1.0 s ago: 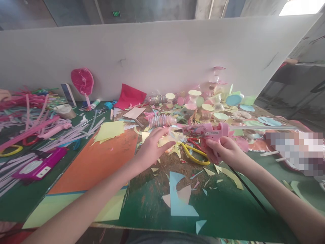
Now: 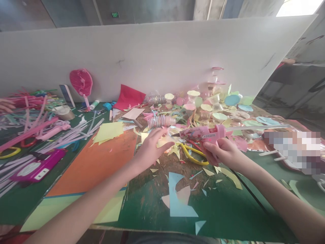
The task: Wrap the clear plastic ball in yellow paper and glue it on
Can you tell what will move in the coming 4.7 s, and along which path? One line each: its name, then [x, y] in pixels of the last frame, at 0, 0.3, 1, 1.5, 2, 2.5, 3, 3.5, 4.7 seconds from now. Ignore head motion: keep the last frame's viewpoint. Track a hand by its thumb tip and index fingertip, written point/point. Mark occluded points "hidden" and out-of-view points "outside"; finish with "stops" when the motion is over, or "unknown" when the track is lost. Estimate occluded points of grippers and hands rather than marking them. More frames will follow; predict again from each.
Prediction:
pink hot glue gun: [208, 134] [209, 128] [219, 122] [218, 122] [223, 139] [229, 156] [226, 154] [228, 157] [228, 157]
clear plastic ball piece: [171, 137] [173, 134] [169, 149] [165, 155] [166, 154] [166, 154] [166, 154] [166, 154] hidden
yellow paper square: [110, 131] [110, 131] [110, 131] [110, 131] [110, 131] [112, 128] [104, 115] [164, 134] [164, 147]
left hand: [173, 142]/[172, 133] [171, 140]/[169, 131] [167, 151]/[169, 145] [157, 157]/[157, 150] [125, 129]/[119, 128] [117, 136]/[115, 133] [90, 119]/[91, 118] [152, 120]/[152, 121] [150, 124]/[148, 130]
right hand: [200, 142]/[217, 165] [202, 134]/[216, 154] [207, 128]/[218, 140] [206, 128]/[218, 141] unknown

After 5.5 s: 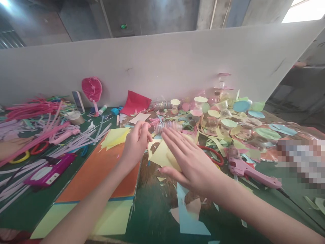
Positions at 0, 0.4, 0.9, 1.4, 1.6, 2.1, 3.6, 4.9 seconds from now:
left hand: [148, 124]/[151, 130] [147, 124]/[150, 130] [145, 123]/[150, 129] [144, 123]/[148, 129] [144, 124]/[148, 129] [145, 125]/[149, 131] [148, 128]/[150, 134] [172, 174]/[176, 152]
right hand: [157, 173]/[160, 136] [156, 175]/[158, 138] [158, 171]/[162, 139] [158, 177]/[161, 145] [158, 175]/[162, 138] [158, 180]/[162, 144] [161, 182]/[162, 143] [214, 125]/[208, 119]

